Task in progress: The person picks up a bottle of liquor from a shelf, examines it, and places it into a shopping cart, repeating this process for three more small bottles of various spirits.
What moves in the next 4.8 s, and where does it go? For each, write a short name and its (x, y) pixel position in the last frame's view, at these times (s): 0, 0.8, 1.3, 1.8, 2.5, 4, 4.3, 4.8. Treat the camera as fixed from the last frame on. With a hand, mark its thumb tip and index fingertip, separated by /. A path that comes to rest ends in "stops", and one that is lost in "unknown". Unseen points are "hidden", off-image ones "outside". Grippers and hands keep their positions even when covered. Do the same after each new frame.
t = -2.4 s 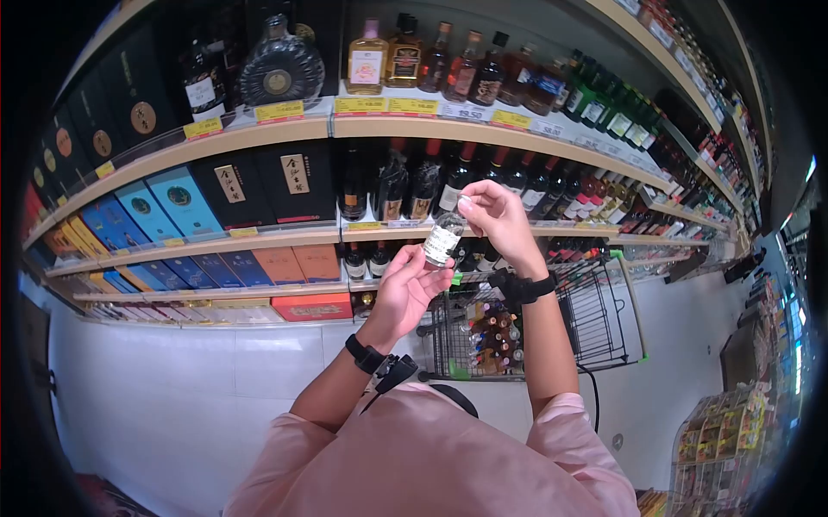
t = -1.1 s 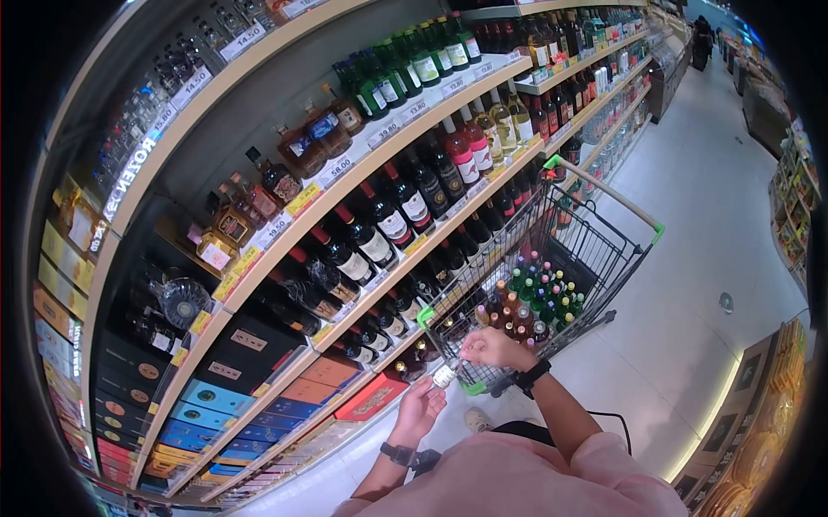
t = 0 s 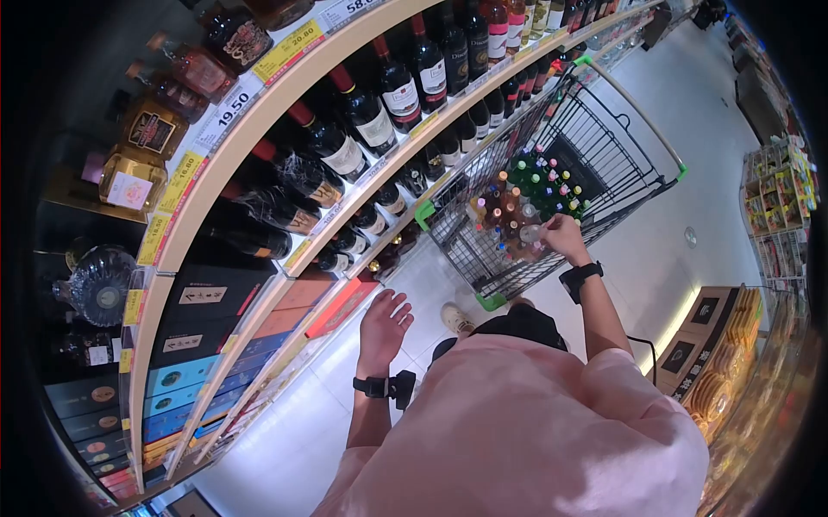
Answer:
small clear liquor bottle with white label: (532, 234) (492, 255) hidden hidden hidden hidden hidden hidden
left hand: (385, 298)/(391, 292) (428, 288)/(430, 290) (448, 294)/(449, 296) (446, 284)/(447, 286) (465, 268)/(466, 269) (396, 309)/(393, 305) (378, 336)/(379, 329) (367, 367)/(366, 361)
right hand: (537, 231)/(546, 232) (489, 240)/(489, 241) (484, 248)/(485, 246) (487, 245)/(488, 245) (476, 257)/(477, 257) (532, 155)/(524, 150) (502, 40)/(497, 40) unknown

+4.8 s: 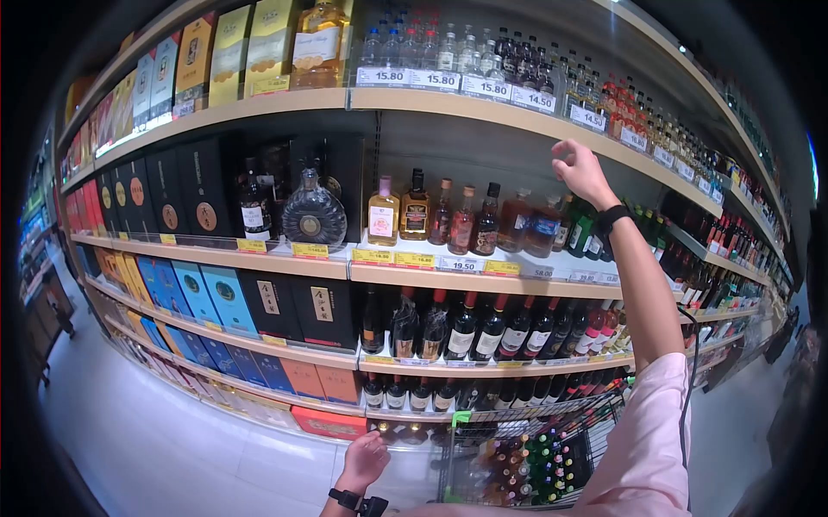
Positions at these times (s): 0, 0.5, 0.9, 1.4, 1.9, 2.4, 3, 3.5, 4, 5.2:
small clear liquor bottle with white label: (492, 69) (492, 69) (492, 69) (492, 69) (470, 57) (474, 42) (413, 358) (434, 389) (431, 403) (443, 428)
left hand: (371, 437)/(374, 435) (335, 436)/(338, 435) (300, 439)/(302, 438) (293, 450)/(296, 449) (289, 440)/(292, 438) (300, 413)/(303, 412) (373, 370)/(391, 368) (409, 397)/(425, 396) (410, 411)/(422, 408) (429, 443)/(442, 440)
right hand: (558, 165)/(556, 154) (522, 88)/(511, 74) (493, 67)/(480, 47) (483, 67)/(473, 47) (473, 56)/(471, 45) (472, 16)/(478, 11) (414, 333)/(411, 321) (436, 365)/(435, 357) (424, 380)/(422, 375) (433, 410)/(431, 409)

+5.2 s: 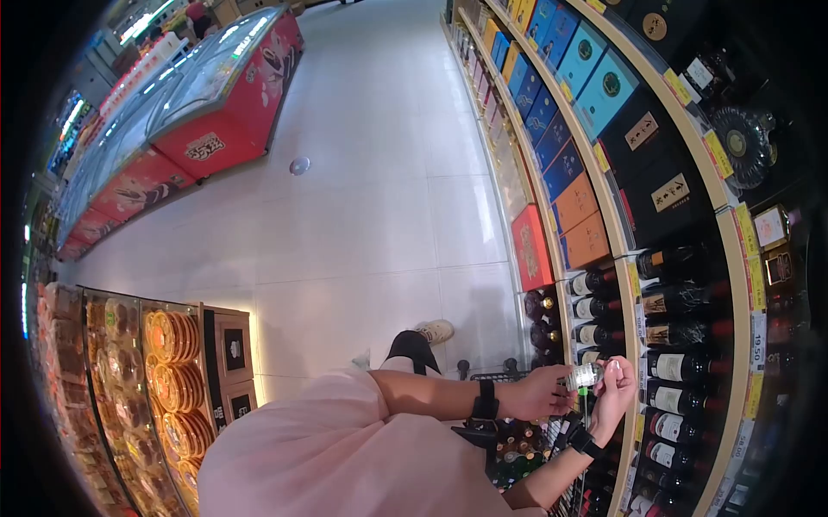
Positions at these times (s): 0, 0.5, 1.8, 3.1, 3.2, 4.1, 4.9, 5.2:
small clear liquor bottle with white label: (585, 376) (627, 379) (642, 411) (541, 486) (541, 481) (522, 413) hidden hidden
left hand: (572, 367)/(576, 381) (621, 366)/(623, 374) (644, 390)/(634, 409) (594, 393)/(592, 392) (595, 394)/(593, 395) (574, 408)/(572, 410) (578, 413)/(578, 416) (584, 406)/(583, 410)
right hand: (613, 362)/(612, 359) (653, 372)/(654, 362) (667, 422)/(675, 412) (541, 495)/(538, 500) (544, 487)/(540, 492) (526, 419)/(524, 416) (541, 402)/(539, 401) (541, 399)/(537, 399)

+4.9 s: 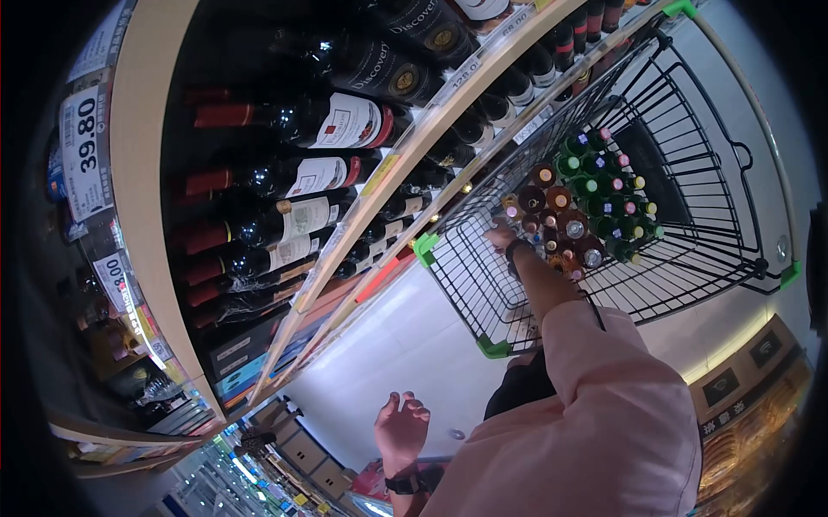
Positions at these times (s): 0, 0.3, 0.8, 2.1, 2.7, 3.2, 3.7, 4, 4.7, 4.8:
wire shopping cart with green corners: (602, 200) (602, 200) (602, 200) (585, 224) (631, 190) (664, 179) (674, 174) (673, 176) (611, 264) (611, 264)
left hand: (392, 399)/(395, 399) (383, 399)/(385, 398) (360, 399)/(362, 398) (315, 400)/(317, 401) (349, 422)/(356, 423) (394, 449)/(399, 455) (421, 450)/(428, 456) (412, 436)/(419, 439) (288, 383)/(298, 400) (280, 376)/(287, 392)
right hand: (486, 235)/(492, 222) (489, 226)/(495, 218) (490, 236)/(488, 238) (469, 326)/(479, 315) (506, 307)/(513, 295) (544, 296)/(548, 284) (556, 291)/(563, 274) (562, 286)/(565, 275) (120, 421)/(131, 398) unknown

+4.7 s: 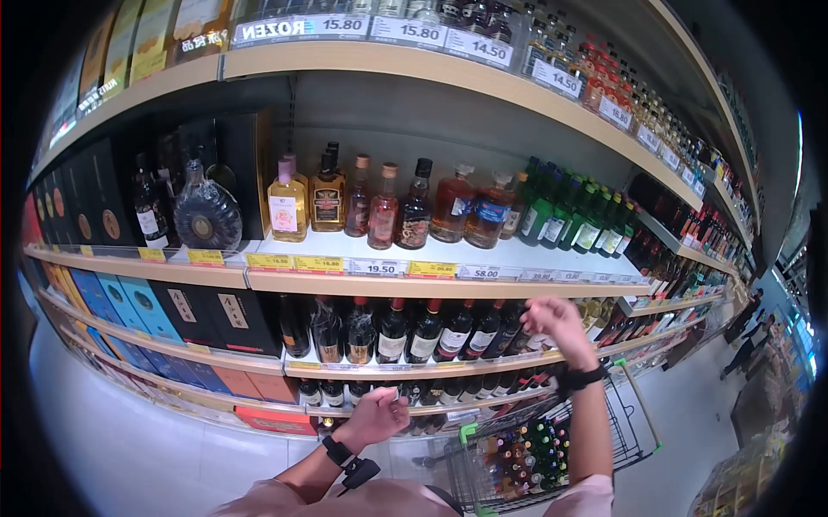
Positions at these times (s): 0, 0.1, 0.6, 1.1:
left hand: (392, 389)/(384, 404) (382, 381)/(376, 393) (354, 368)/(355, 367) (340, 378)/(340, 376)
right hand: (536, 303)/(529, 307) (549, 244)/(539, 252) (455, 1)/outside outside

